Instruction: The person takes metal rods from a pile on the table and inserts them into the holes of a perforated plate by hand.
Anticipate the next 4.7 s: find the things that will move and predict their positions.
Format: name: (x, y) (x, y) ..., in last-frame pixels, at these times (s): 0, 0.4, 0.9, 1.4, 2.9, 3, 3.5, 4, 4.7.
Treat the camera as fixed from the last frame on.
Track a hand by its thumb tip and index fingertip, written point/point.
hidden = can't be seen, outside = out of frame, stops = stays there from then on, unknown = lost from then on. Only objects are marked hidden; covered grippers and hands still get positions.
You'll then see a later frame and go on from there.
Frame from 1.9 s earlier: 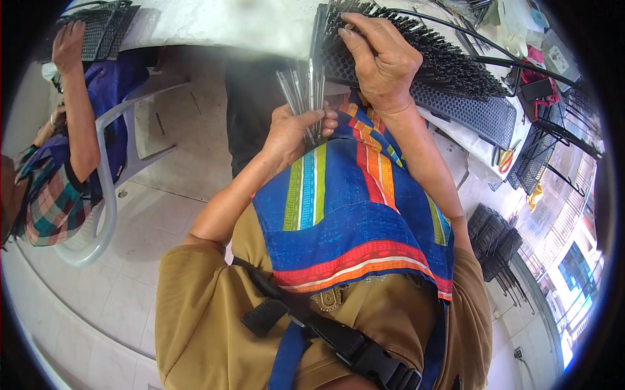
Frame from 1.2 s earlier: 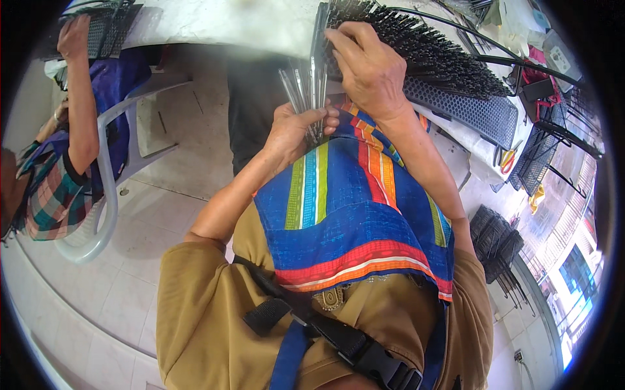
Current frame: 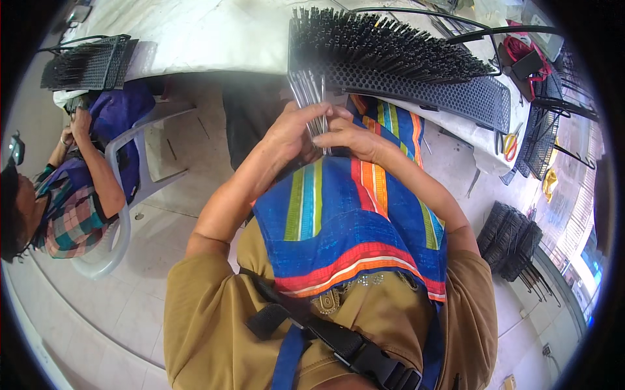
small bunch of metal rods: (313, 107) (317, 117) (307, 112) (305, 111) (307, 113) (306, 114) (299, 111) (305, 108) (316, 115)
thin metal rod: hidden hidden (332, 118) (340, 54) hidden hidden hidden hidden hidden
thin metal rod: hidden hidden hidden hidden (329, 108) (330, 109) (332, 109) (335, 109) (343, 119)
left hand: (331, 108)/(338, 110) (333, 128)/(340, 123) (327, 122)/(331, 118) (317, 117)/(325, 112) (322, 120)/(329, 113) (324, 121)/(329, 114) (312, 113)/(316, 110) (321, 115)/(326, 112) (328, 120)/(333, 118)
right hand: (316, 136)/(307, 139) (335, 107)/(336, 113) (332, 101)/(333, 102) (350, 57)/(353, 49) (321, 92)/(326, 94) (323, 92)/(328, 94) (324, 115)/(327, 112) (328, 91)/(331, 93) (334, 101)/(331, 101)

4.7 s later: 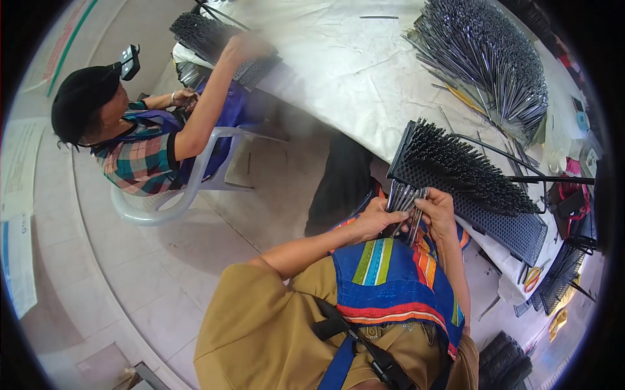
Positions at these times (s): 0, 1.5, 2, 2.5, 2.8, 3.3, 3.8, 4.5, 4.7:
thin metal rod: (417, 216) (438, 205) (446, 178) (443, 174) (440, 169) hidden hidden hidden hidden
thin metal rod: hidden hidden hidden hidden hidden hidden (416, 208) (452, 175) (455, 179)
right hand: (416, 200)/(415, 199) (455, 195)/(455, 193) (467, 184)/(470, 178) (453, 178)/(454, 174) (441, 171)/(445, 165) (432, 177)/(434, 168) (423, 196)/(424, 198) (459, 179)/(463, 175) (459, 182)/(463, 178)

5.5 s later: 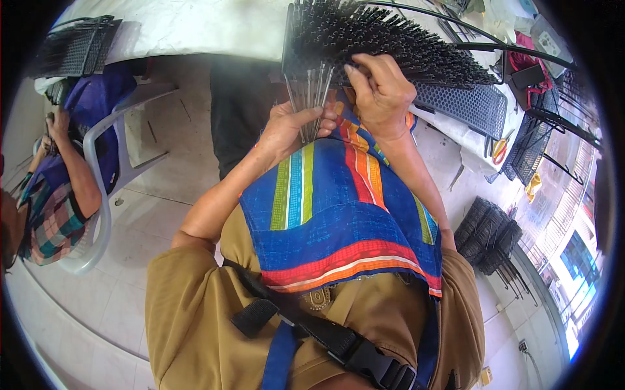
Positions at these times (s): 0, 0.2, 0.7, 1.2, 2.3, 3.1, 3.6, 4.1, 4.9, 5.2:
small bunch of metal rods: (310, 101) (313, 108) (314, 103) (311, 102) (318, 105) (320, 102) (329, 104) (333, 99) (320, 104) (328, 106)
thin metal rod: hidden (334, 109) (379, 57) (366, 55) hidden hidden hidden hidden hidden hidden
thin metal rod: hidden hidden hidden hidden (390, 63) (377, 57) hidden hidden hidden hidden
left hand: (321, 109)/(328, 103) (330, 115)/(336, 109) (320, 107)/(327, 104) (319, 109)/(324, 104) (321, 105)/(330, 106) (325, 107)/(334, 103) (335, 114)/(346, 111) (335, 101)/(345, 101) (330, 107)/(339, 110) (331, 108)/(344, 110)
right hand: (348, 70)/(352, 59) (337, 88)/(339, 85) (391, 60)/(397, 53) (367, 58)/(372, 51) (398, 65)/(403, 59) (377, 62)/(381, 49) (352, 93)/(357, 91) (347, 136)/(338, 128) (414, 79)/(415, 76) (409, 78)/(413, 71)

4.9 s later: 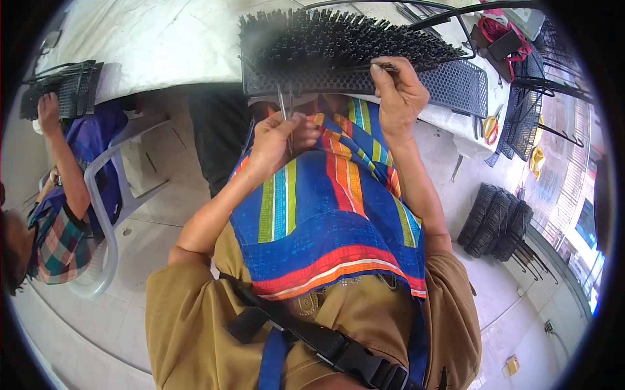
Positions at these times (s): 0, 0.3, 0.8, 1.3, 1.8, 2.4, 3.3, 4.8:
small bunch of metal rods: (287, 115) (296, 115) (298, 111) (298, 114) (310, 111) (287, 118) hidden hidden
thin metal rod: (359, 66) (360, 67) (355, 61) (347, 57) hidden hidden hidden hidden
thin metal rod: hidden hidden hidden hidden hidden hidden (289, 112) (251, 65)
left hand: (297, 116)/(307, 117) (299, 117)/(313, 117) (298, 118)/(311, 116) (299, 118)/(312, 117) (309, 126)/(320, 125) (288, 117)/(298, 119) (287, 123)/(295, 124) (258, 120)/(264, 119)
right hand: (370, 70)/(370, 67) (363, 70)/(365, 63) (354, 63)/(357, 55) (347, 64)/(347, 55) (312, 109)/(313, 103) (293, 138)/(289, 127) (284, 94)/(283, 92) (258, 72)/(252, 63)

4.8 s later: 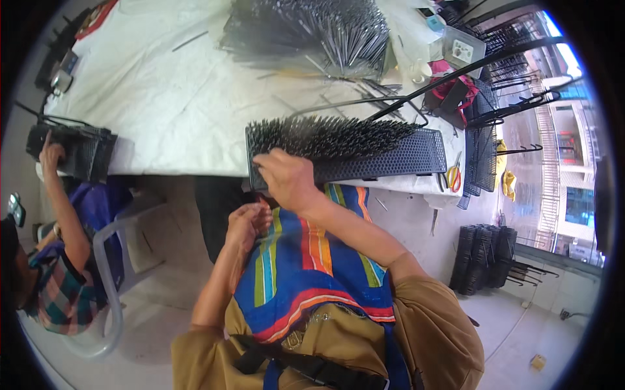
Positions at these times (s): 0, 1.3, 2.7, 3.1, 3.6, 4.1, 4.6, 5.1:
left hand: (258, 208)/(262, 207) (299, 79)/(300, 74) (321, 66)/(320, 57) (329, 57)/(319, 49) (335, 56)/(330, 46) (343, 51)/(340, 47) (354, 47)/(349, 49) (345, 41)/(345, 39)
right hand: (263, 170)/(259, 163) (444, 113)/(444, 110) (373, 74)/(373, 73) (356, 59)/(362, 58) (352, 56)/(366, 51) (350, 59)/(363, 55) (348, 57)/(355, 58) (345, 54)/(363, 55)

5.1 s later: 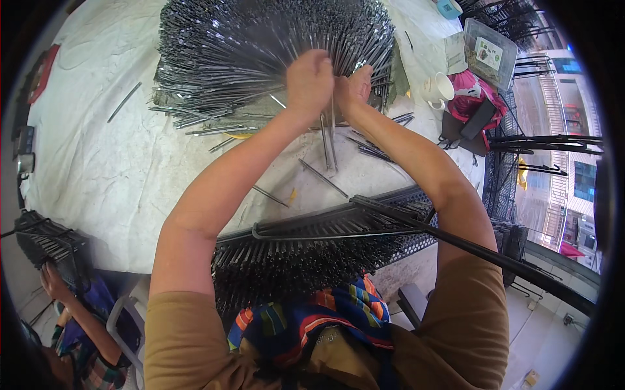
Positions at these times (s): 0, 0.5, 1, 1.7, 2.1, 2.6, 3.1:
large bunch of metal rods: (344, 72) (340, 79) (355, 94) (314, 117) (326, 115) (328, 108) (354, 196)
left hand: (328, 63)/(327, 56) (305, 77)/(309, 73) (350, 75)/(343, 74) (310, 71)/(325, 77) (337, 66)/(343, 71) (337, 73)/(338, 69) (410, 204)/(382, 152)
right hand: (331, 76)/(357, 73) (354, 74)/(375, 65) (340, 91)/(342, 75) (305, 103)/(310, 90) (315, 102)/(312, 99) (375, 70)/(360, 50) (428, 288)/(420, 251)

